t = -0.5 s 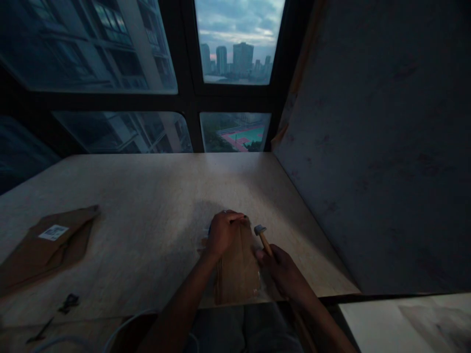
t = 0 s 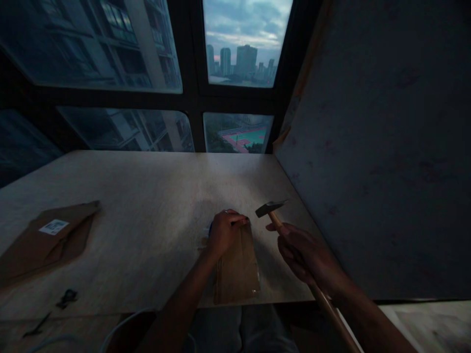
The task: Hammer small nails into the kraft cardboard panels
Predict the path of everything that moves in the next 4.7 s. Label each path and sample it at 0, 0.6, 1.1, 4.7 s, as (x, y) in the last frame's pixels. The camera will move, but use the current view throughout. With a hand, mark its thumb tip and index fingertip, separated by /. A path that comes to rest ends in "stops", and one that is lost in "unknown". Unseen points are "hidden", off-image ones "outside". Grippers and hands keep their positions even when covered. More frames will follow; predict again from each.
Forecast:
wooden-handled hammer: (286, 235) (278, 225) (269, 228) (304, 275)
left hand: (244, 218)/(250, 221) (243, 219)/(250, 220) (244, 220)/(249, 221) (122, 259)/(125, 249)
right hand: (284, 226)/(270, 228) (266, 219)/(264, 227) (259, 224)/(265, 233) (293, 280)/(287, 272)

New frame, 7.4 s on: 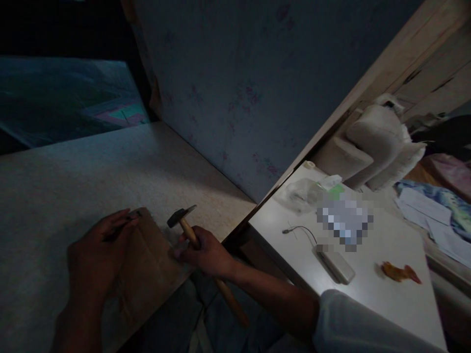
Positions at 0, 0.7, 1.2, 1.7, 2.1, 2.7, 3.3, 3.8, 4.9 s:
wooden-handled hammer: (194, 240) (194, 237) (191, 236) (191, 236) (190, 237) (187, 230) (155, 209) (149, 216) (151, 211)
right hand: (172, 258)/(180, 243) (175, 248)/(182, 242) (172, 248)/(181, 242) (172, 248)/(180, 241) (172, 247)/(179, 241) (172, 235)/(177, 236) (135, 216)/(143, 225) (130, 222)/(153, 227) (135, 220)/(154, 223)

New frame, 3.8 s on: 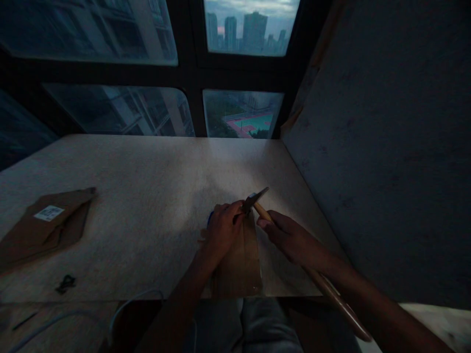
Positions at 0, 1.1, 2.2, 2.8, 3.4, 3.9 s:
left hand: (241, 215)/(244, 202) (242, 214)/(244, 201) (249, 214)/(252, 196) (248, 214)/(249, 197) (248, 214)/(249, 197) (246, 217)/(243, 195)
right hand: (259, 218)/(266, 232) (259, 217)/(267, 228) (260, 224)/(262, 223) (255, 228)/(257, 225) (254, 227)/(256, 224) (267, 228)/(260, 216)

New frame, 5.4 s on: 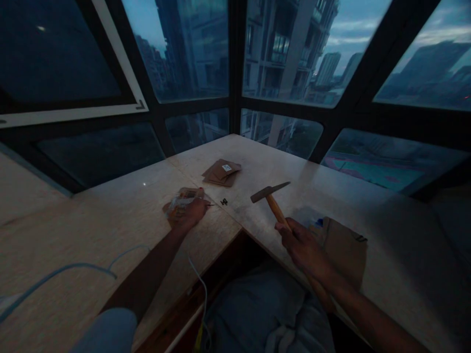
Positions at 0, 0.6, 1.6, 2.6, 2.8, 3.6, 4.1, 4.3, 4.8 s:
wooden-handled hammer: (283, 222) (317, 220) (424, 280) (414, 275) (421, 268) (398, 256) (396, 255) (417, 255) (428, 272)
small black nail: hidden (243, 195) (352, 226) (350, 232) (351, 233) (350, 234) (349, 234) (351, 234) (353, 234)
right hand: (278, 222)/(282, 237) (311, 221)/(311, 235) (418, 277)/(400, 286) (408, 269)/(393, 279) (412, 268)/(406, 284) (400, 265)/(399, 276) (398, 266)/(401, 279) (413, 263)/(414, 279) (423, 276)/(422, 296)

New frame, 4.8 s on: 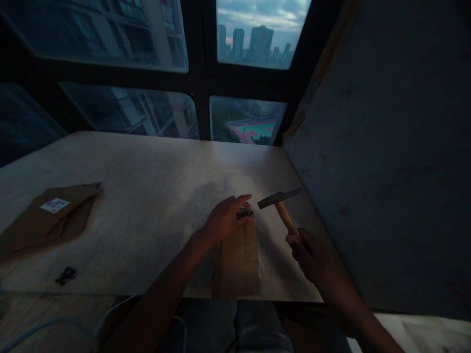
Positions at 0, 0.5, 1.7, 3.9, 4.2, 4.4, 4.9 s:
wooden-handled hammer: (290, 226) (289, 227) (281, 227) hidden hidden (332, 301) (333, 289)
small black nail: hidden hidden hidden (48, 289) (108, 260) (179, 237) (235, 211)
left hand: (249, 219)/(253, 198) (251, 216)/(255, 204) (250, 216)/(254, 201) (34, 296)/(48, 283) (102, 262)/(108, 255) (177, 237)/(172, 231) (234, 213)/(234, 211)

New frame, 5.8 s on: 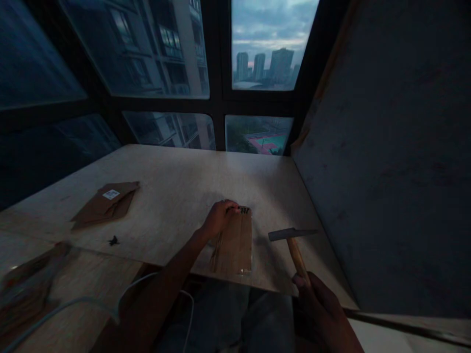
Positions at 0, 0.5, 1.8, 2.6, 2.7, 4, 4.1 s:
wooden-handled hammer: (300, 265) (288, 243) (264, 212) (263, 212) (264, 213) (265, 230) (265, 230)
left hand: (237, 209)/(241, 211) (237, 210)/(242, 212) (238, 212)/(242, 212) (237, 212)/(241, 214) (238, 212)/(241, 215) (230, 207)/(238, 201) (229, 207)/(236, 200)
right hand: (297, 278)/(292, 285) (282, 250)/(284, 267) (260, 221)/(266, 232) (260, 220)/(266, 232) (261, 221)/(266, 232) (252, 228)/(256, 236) (250, 228)/(255, 236)

